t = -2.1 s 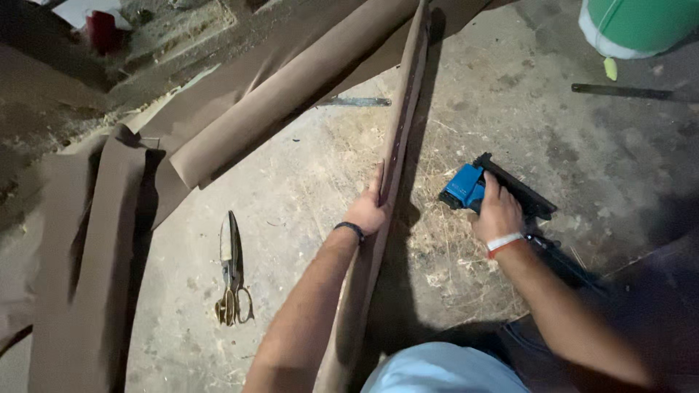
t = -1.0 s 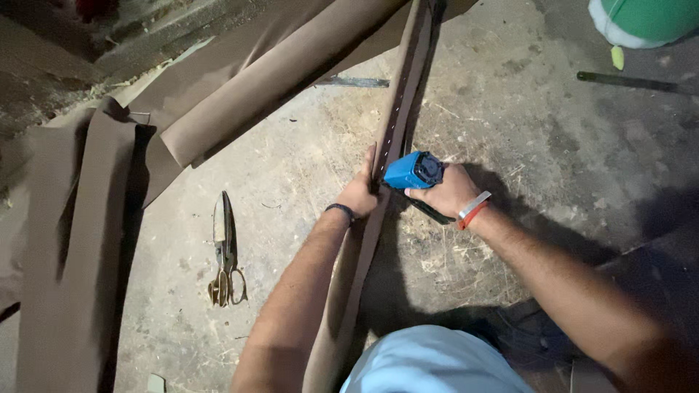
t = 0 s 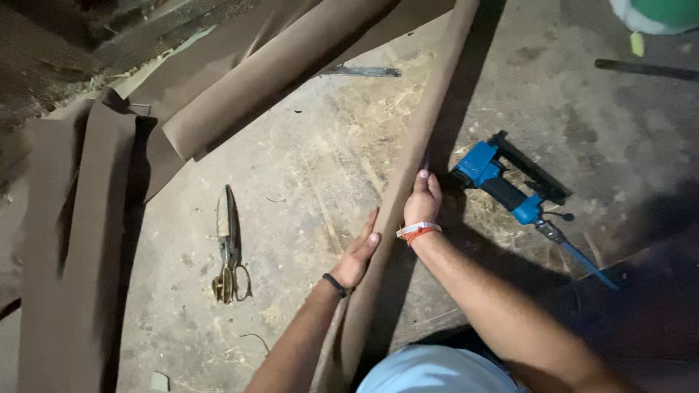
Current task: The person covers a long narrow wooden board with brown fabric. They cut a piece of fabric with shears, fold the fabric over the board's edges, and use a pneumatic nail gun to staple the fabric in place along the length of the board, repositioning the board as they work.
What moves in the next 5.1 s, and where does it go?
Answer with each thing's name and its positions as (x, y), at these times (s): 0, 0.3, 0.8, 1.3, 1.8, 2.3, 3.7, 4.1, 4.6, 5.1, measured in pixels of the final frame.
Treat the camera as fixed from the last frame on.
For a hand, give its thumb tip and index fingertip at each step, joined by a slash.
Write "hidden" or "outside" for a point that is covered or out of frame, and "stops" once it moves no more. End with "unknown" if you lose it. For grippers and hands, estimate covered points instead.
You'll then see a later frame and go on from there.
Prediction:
long narrow board covered in brown fabric: (402, 175) (408, 165) (406, 163) (415, 157) (419, 148) (422, 144) (445, 140) (438, 144) (438, 132) (439, 125)
blue and black pneumatic nail gun: (505, 181) (505, 181) (505, 181) (499, 175) (469, 163) (453, 186) (523, 191) (521, 183) (480, 176) (464, 190)
left hand: (376, 234)/(374, 210) (403, 201)/(392, 168) (395, 198)/(390, 150) (405, 196)/(397, 150) (404, 197)/(400, 149) (396, 202)/(396, 147) (435, 197)/(426, 158) (407, 212)/(412, 156) (403, 203)/(405, 151) (396, 205)/(406, 151)
right hand: (425, 168)/(411, 170) (421, 170)/(408, 172) (423, 176)/(430, 174) (474, 194)/(498, 157) (451, 174)/(463, 173) (438, 201)/(449, 192) (439, 180)/(429, 183) (471, 197)/(485, 179) (469, 189)/(484, 181) (450, 204)/(463, 197)

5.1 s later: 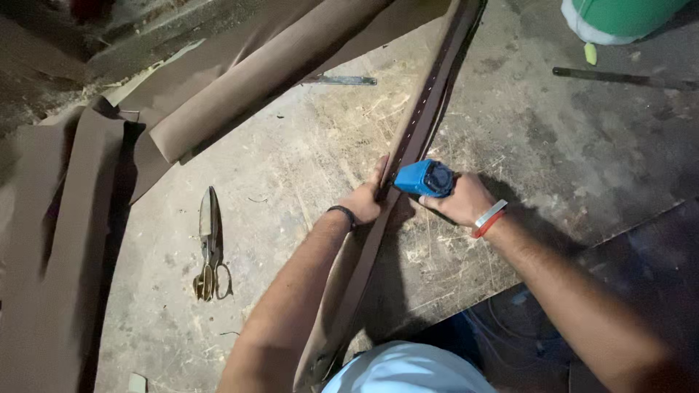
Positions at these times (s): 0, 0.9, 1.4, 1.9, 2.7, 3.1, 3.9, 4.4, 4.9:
long narrow board covered in brown fabric: (413, 129) (439, 131) (429, 140) (424, 137) (421, 133) (426, 129) (448, 125) (440, 127) (439, 112)
blue and black pneumatic nail gun: (437, 188) (493, 202) (493, 202) (493, 202) (444, 202) (431, 234) (508, 201) (508, 201) (506, 192)
left hand: (375, 206)/(383, 154) (398, 227)/(389, 199) (403, 238)/(392, 201) (385, 230)/(380, 184) (381, 232)/(379, 185) (374, 236)/(379, 181) (397, 250)/(388, 217) (410, 227)/(400, 188) (383, 235)/(386, 184)
right hand: (424, 202)/(437, 195) (420, 206)/(407, 209) (417, 209)/(408, 214) (432, 211)/(441, 197) (429, 215)/(444, 206) (421, 244)/(432, 235) (430, 212)/(412, 214) (415, 211)/(406, 212) (467, 210)/(492, 173)

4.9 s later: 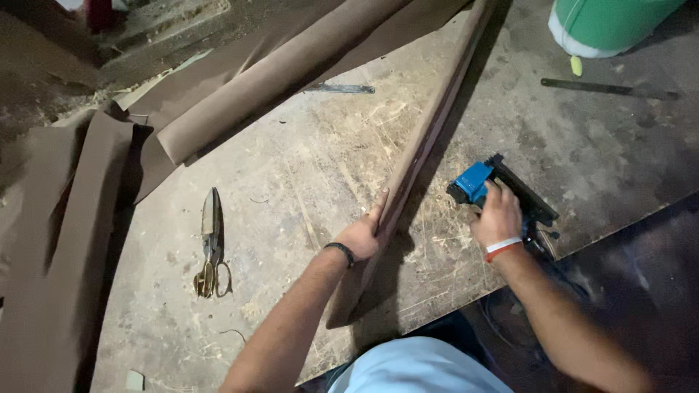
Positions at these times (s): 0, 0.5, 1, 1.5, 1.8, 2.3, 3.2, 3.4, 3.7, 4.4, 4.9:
long narrow board covered in brown fabric: (434, 118) (438, 112) (439, 113) (435, 114) (443, 122) (441, 132) (427, 104) (435, 108) (437, 104) (435, 117) (428, 126)
blue and black pneumatic nail gun: (498, 194) (462, 208) (431, 222) (467, 225) (478, 224) (478, 224) (474, 210) (468, 202) (443, 229) (417, 276) (410, 301)
left hand: (381, 236)/(383, 187) (380, 231)/(382, 183) (377, 235)/(381, 182) (383, 250)/(374, 200) (379, 295)/(364, 249) (372, 281)/(368, 250) (365, 253)/(362, 212) (375, 267)/(368, 224) (379, 270)/(369, 230) (377, 274)/(369, 233) (344, 257)/(372, 242)
right hand: (462, 213)/(485, 177) (448, 220)/(462, 207) (417, 235)/(435, 226) (454, 234)/(461, 209) (403, 244)/(392, 250) (408, 247)/(396, 251) (447, 227)/(465, 189) (448, 221)/(468, 182) (435, 246)/(441, 229) (414, 290)/(424, 274) (410, 315)/(419, 300)

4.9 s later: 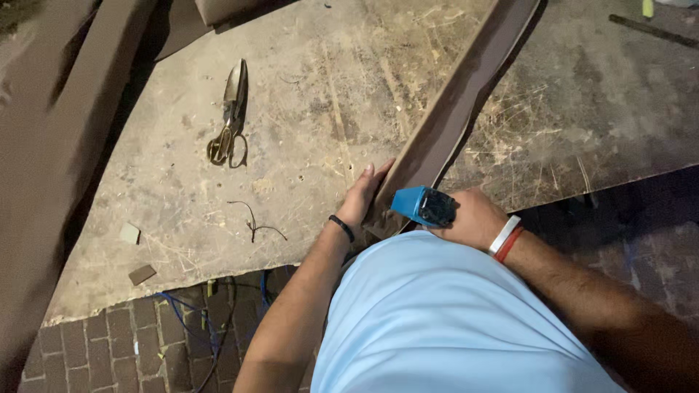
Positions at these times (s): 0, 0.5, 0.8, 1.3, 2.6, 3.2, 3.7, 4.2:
long narrow board covered in brown fabric: (476, 60) (489, 46) (446, 47) stops
blue and black pneumatic nail gun: (435, 211) (516, 162) (631, 111) outside (657, 104) (683, 59) (679, 48) (616, 51)
small strip of metal staples: hidden hidden hidden hidden outside (659, 24) hidden hidden
left hand: (369, 164)/(398, 162) (414, 167)/(418, 144) (569, 138)/(560, 85) (610, 116)/(597, 115) outside (670, 19)/(655, 18) (599, 86)/(596, 86) (532, 80)/(561, 102)
right hand: (429, 230)/(440, 218) (488, 175)/(499, 169) (613, 114)/(601, 104) outside (663, 95)/(643, 95) (696, 64)/(664, 60) (694, 50)/(671, 64) (632, 51)/(606, 71)

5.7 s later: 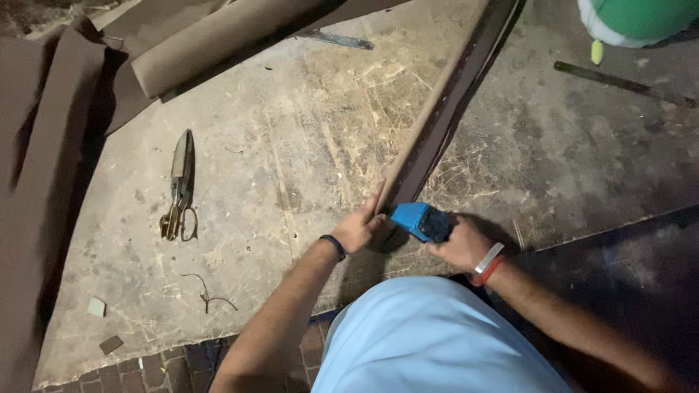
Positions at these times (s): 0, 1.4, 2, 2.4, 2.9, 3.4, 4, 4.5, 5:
long narrow board covered in brown fabric: (459, 74) (456, 80) (475, 41) (474, 54) (479, 54) (474, 54) (480, 52) (472, 55) (475, 36)
blue and black pneumatic nail gun: (430, 228) (486, 201) (537, 173) stops
left hand: (384, 217)/(380, 180) (376, 250)/(373, 196) (403, 231)/(388, 184) (409, 238)/(389, 185) (416, 237)/(391, 184) (419, 231)/(392, 180) (420, 227)/(391, 179) (413, 226)/(389, 178) (399, 219)/(381, 176)
right hand: (429, 244)/(432, 232) (479, 218)/(481, 187) (553, 284)/(560, 282) (559, 281)/(560, 281) (549, 273)/(544, 271) (551, 277)/(541, 270) (550, 283)/(540, 276) (545, 246)/(538, 241) (505, 63)/(475, 42)

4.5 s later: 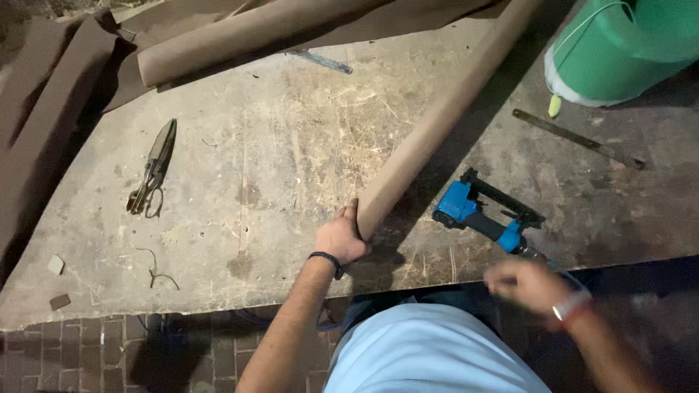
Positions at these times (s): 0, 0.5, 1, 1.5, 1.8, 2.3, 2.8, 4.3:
long narrow board covered in brown fabric: (453, 98) (466, 81) (428, 71) (424, 108) (373, 158) (383, 104) (359, 189) (312, 248)
left hand: (366, 245)/(353, 197) (356, 237)/(346, 194) (282, 255)/(273, 226) (276, 231)/(245, 211) (342, 237)/(337, 208) (381, 227)/(366, 194) (348, 221)/(343, 175) (317, 214)/(294, 173)
right hand: (494, 287)/(489, 281) (474, 109)/(448, 87) (410, 112)/(384, 97) (340, 129)/(347, 105) (333, 123)/(346, 96) (399, 26)/(404, 16) (378, 180)/(357, 173) (320, 91)/(325, 106)

